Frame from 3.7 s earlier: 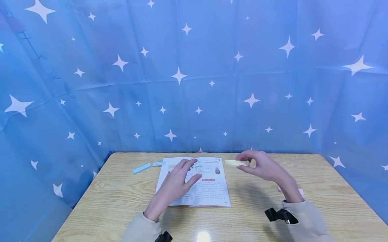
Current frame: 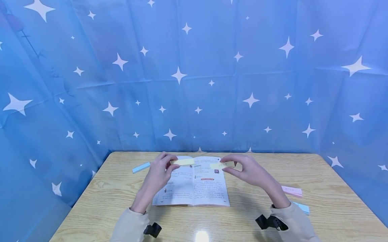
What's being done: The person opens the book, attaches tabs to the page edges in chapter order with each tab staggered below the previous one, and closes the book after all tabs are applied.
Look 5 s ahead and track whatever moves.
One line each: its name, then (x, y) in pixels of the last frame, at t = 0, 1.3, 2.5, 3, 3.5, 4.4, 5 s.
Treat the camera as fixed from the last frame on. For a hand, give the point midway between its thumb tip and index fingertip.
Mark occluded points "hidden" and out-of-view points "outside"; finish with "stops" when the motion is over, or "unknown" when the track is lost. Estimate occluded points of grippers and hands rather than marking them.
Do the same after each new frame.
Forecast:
yellow sticky tab pad: (182, 162) (158, 162) (141, 173) stops
single yellow sticky tab: (222, 165) (225, 163) (225, 163) (225, 163) (227, 162) (231, 157) (233, 157)
left hand: (184, 164) (158, 163) (141, 174) (140, 178) (137, 177) (162, 160) (176, 162)
right hand: (227, 167) (230, 164) (229, 165) (230, 164) (231, 164) (236, 158) (238, 158)

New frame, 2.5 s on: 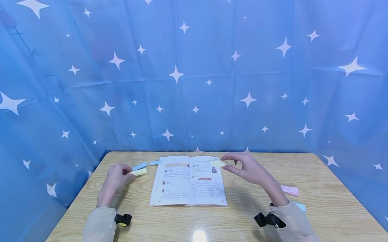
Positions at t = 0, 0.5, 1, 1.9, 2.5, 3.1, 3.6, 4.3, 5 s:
single yellow sticky tab: (222, 163) (223, 163) (224, 162) (229, 156) (230, 157) (230, 159) (228, 161) (226, 165) (225, 167)
left hand: (138, 175) (137, 178) (134, 177) (159, 160) (174, 162) (188, 165) (200, 168) (211, 174) (218, 176)
right hand: (226, 165) (227, 164) (228, 163) (234, 158) (235, 158) (234, 160) (232, 162) (231, 166) (231, 168)

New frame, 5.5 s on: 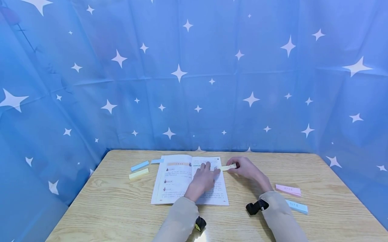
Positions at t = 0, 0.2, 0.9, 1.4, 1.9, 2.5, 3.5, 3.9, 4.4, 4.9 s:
left hand: (222, 175) (222, 175) (222, 176) (223, 175) (222, 175) (222, 175) (220, 174) (214, 173) (205, 176) (195, 181)
right hand: (232, 168) (232, 168) (230, 165) (224, 170) (225, 171) (227, 172) (224, 167) (225, 169) (228, 175) (223, 182)

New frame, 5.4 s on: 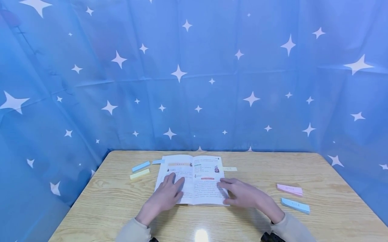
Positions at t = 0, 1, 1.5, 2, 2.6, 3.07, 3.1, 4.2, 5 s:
single yellow sticky tab: (229, 169) (229, 169) (228, 172) (227, 174) (228, 167) (227, 158) (228, 158) (211, 144) (198, 142)
left hand: (188, 186) (180, 191) (180, 192) (180, 191) (180, 192) (181, 192) (181, 192) (189, 180) (199, 166)
right hand: (224, 195) (224, 197) (220, 199) (219, 195) (221, 186) (220, 184) (220, 184) (213, 177) (202, 179)

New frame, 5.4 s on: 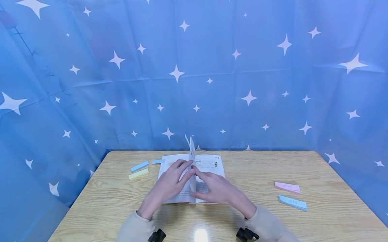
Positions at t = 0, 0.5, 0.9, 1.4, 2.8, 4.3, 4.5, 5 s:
single yellow sticky tab: (188, 142) (176, 145) (168, 149) (159, 158) (158, 169) stops
left hand: (198, 167) (185, 169) (181, 170) (179, 176) (187, 185) (183, 188) stops
right hand: (196, 180) (195, 184) (195, 187) (196, 191) (194, 191) (193, 164) (192, 165) (194, 172)

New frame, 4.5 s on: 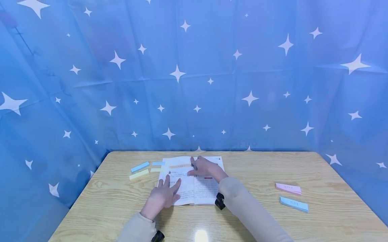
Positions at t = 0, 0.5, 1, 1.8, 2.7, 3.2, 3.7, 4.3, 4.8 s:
right hand: (193, 166) (194, 173) (193, 183) (202, 213) (205, 211) (205, 209) (202, 191) (212, 178) (224, 167)

